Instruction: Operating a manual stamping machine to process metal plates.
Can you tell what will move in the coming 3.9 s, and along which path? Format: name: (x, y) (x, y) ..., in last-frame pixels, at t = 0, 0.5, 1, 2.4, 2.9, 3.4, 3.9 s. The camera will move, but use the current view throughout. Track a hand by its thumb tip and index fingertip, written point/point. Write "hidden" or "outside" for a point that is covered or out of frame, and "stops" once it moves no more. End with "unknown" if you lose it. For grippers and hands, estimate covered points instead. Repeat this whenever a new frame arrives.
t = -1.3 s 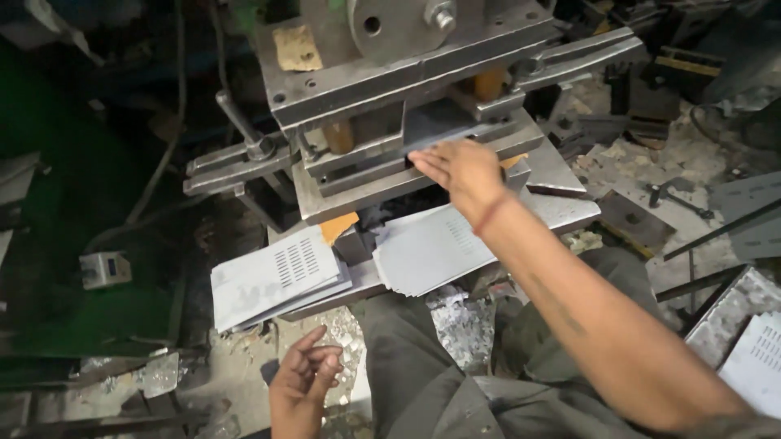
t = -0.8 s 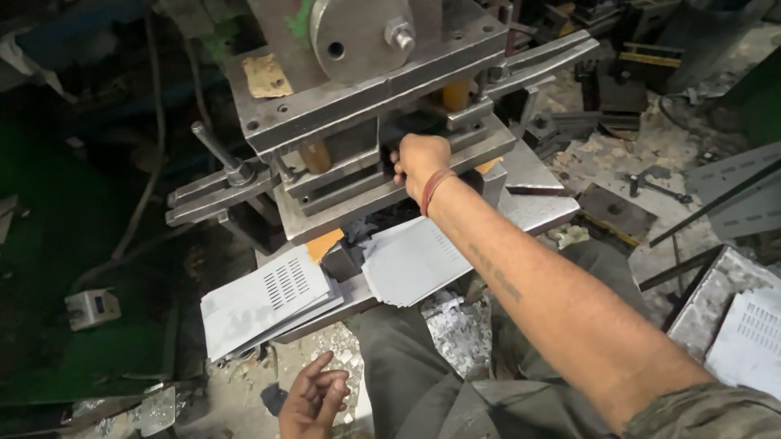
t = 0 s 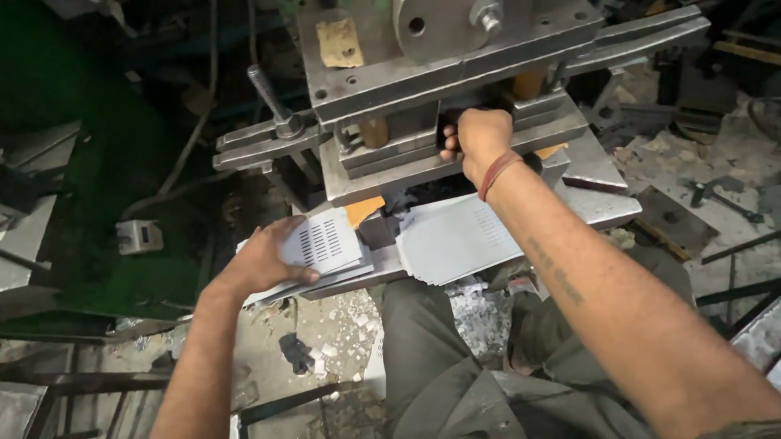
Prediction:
slotted metal plate: (473, 118) (459, 137) (478, 236) (478, 236) (478, 236) (478, 236) hidden
slotted metal plate: (299, 252) (304, 270) (307, 265) (477, 109) (473, 108) (476, 111) (488, 186)
left hand: (314, 281)/(300, 223) (301, 277)/(292, 235) (319, 297)/(300, 245) (353, 310)/(347, 285) (384, 324)/(379, 297) (430, 314)/(410, 283) (412, 296)/(402, 273)
right hand: (468, 121)/(452, 123) (475, 130)/(462, 143) (504, 271)/(509, 288) (475, 118)/(458, 115) (469, 128)/(452, 122) (472, 121)/(457, 121) (528, 211)/(505, 199)

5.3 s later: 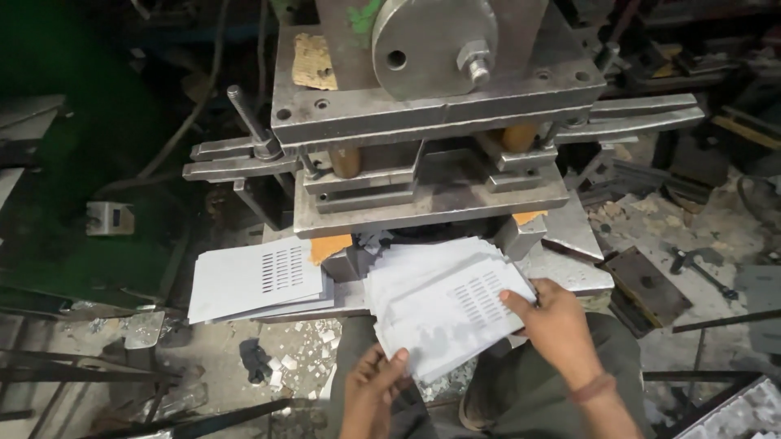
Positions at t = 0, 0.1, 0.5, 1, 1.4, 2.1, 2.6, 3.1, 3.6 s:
slotted metal plate: (454, 320) (458, 324) (480, 341) hidden hidden hidden hidden hidden hidden
stack of notched metal plates: (451, 317) (455, 321) (475, 336) (458, 284) (456, 278) (446, 268) (447, 262) (449, 265) (447, 283)
left hand: (402, 360)/(401, 348) (416, 366)/(412, 349) (430, 374)/(417, 332) (387, 308)/(398, 268) (411, 295)/(397, 276) (422, 296)/(366, 237) (410, 282)/(371, 244) (405, 284)/(393, 266) (404, 303)/(397, 285)
right hand: (508, 299)/(519, 295) (516, 308)/(523, 302) (553, 325)/(545, 313) (516, 293)/(517, 254) (519, 286)/(519, 257) (501, 289)/(521, 220) (509, 267)/(523, 227) (511, 265)/(517, 238) (516, 287)/(521, 260)

